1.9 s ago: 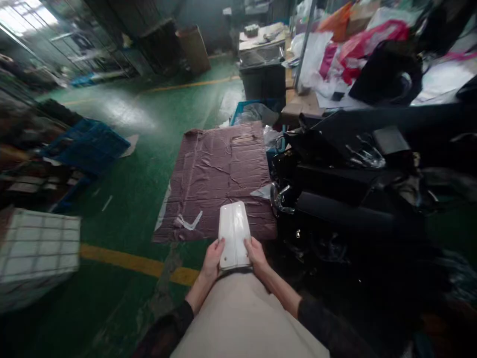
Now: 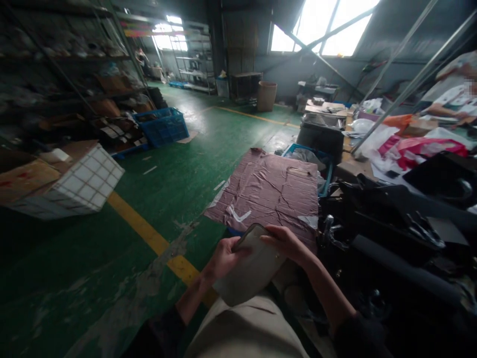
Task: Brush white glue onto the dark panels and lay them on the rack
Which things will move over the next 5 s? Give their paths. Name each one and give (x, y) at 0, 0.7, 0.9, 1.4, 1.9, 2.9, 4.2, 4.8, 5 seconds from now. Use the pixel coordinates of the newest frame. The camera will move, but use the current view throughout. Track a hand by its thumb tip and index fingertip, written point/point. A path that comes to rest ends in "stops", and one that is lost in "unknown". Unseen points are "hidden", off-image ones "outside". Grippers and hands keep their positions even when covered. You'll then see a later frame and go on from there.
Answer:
white panel with metal studs: (250, 266) (201, 279) (198, 278) (179, 287) (145, 308) (76, 230) outside outside outside
left hand: (251, 250)/(249, 252) (197, 250)/(203, 258) (201, 257)/(199, 260) (179, 259)/(181, 268) (140, 271)/(144, 282) (56, 225)/(70, 235) outside outside outside
right hand: (260, 237)/(267, 242) (218, 236)/(219, 240) (210, 239)/(214, 243) (188, 250)/(204, 254) (149, 263)/(175, 261) (84, 192)/(90, 204) outside outside outside

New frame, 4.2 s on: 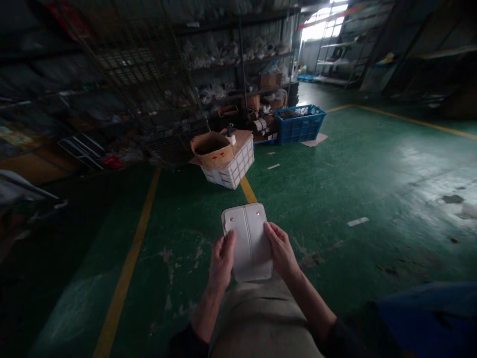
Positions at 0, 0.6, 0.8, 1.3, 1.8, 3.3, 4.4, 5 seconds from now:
white panel with metal studs: (248, 243) (211, 210) (202, 190) (195, 170) (182, 158) (178, 146) (166, 134) (164, 132)
left hand: (234, 233)/(236, 239) (206, 204)/(207, 206) (196, 186)/(197, 190) (189, 165)/(190, 170) (174, 154)/(177, 160) (172, 137)/(175, 145) (164, 127)/(166, 132) (156, 124)/(160, 129)
right hand: (267, 225)/(266, 233) (226, 196)/(224, 205) (216, 183)/(214, 191) (203, 164)/(202, 171) (187, 153)/(187, 157) (186, 142)/(185, 148) (171, 134)/(173, 138) (169, 132)/(173, 137)

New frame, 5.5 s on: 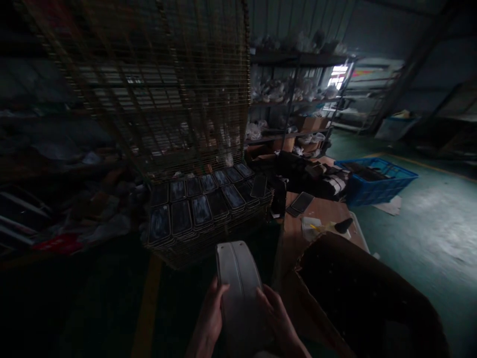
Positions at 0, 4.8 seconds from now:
white panel with metal studs: (241, 292) (219, 203)

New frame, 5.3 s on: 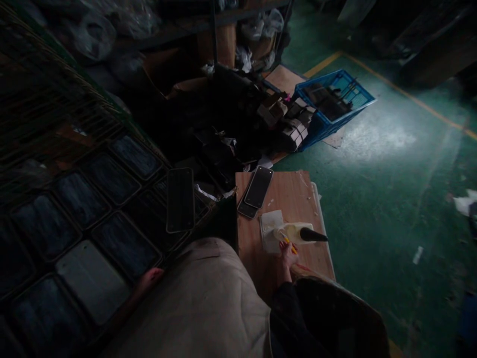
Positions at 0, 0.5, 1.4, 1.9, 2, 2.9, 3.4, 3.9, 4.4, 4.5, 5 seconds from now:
yellow-handled glue brush: (289, 244) (284, 248) (184, 173) (182, 213) (180, 223) (177, 222) (167, 184) (175, 216) (183, 223) (183, 227) (178, 219)
right hand: (290, 238)/(288, 237) (285, 241)/(285, 245) (191, 180)/(184, 177) (187, 217)/(180, 215) (186, 224)/(179, 225) (183, 222)/(175, 221) (175, 189)/(166, 188) (181, 213)/(175, 214) (191, 225)/(184, 226) (191, 229)/(184, 230) (182, 217)/(179, 218)

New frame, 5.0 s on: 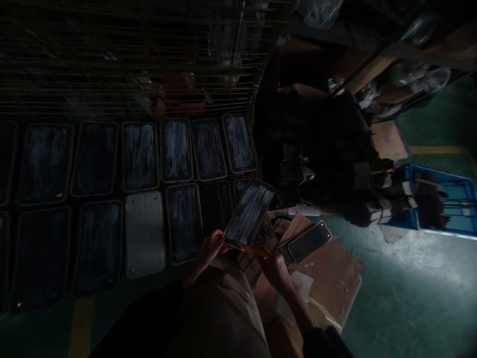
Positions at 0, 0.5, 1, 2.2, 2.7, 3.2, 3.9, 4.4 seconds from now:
yellow-handled glue brush: (250, 250) (269, 196) (267, 199) (275, 241) (287, 259) (310, 249) (331, 241) (330, 247)
dark panel with pale rim: (249, 214) (247, 216) (248, 215) (219, 218) (220, 217) (220, 217) hidden hidden
left hand: (228, 237)/(224, 237) (228, 239)/(225, 235) (229, 240)/(227, 233) (209, 253)/(204, 245) (212, 257)/(204, 256) (276, 271)/(267, 270) (287, 249)/(285, 248) (286, 249)/(286, 250)
right hand: (257, 253)/(250, 247) (268, 199)/(264, 194) (271, 210)/(265, 201) (280, 252)/(279, 244) (290, 269)/(287, 261) unknown

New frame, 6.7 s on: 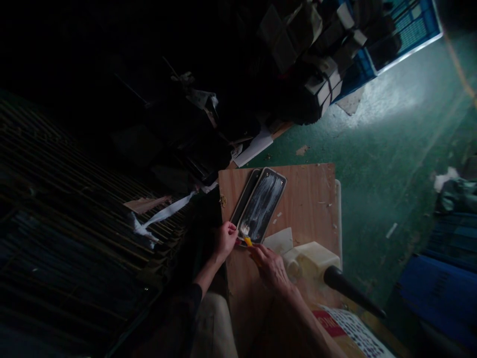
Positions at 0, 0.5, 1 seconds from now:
yellow-handled glue brush: (249, 242) (281, 197) (262, 246)
right hand: (254, 257)/(246, 249) (283, 208)/(279, 202) (270, 252)/(265, 247)

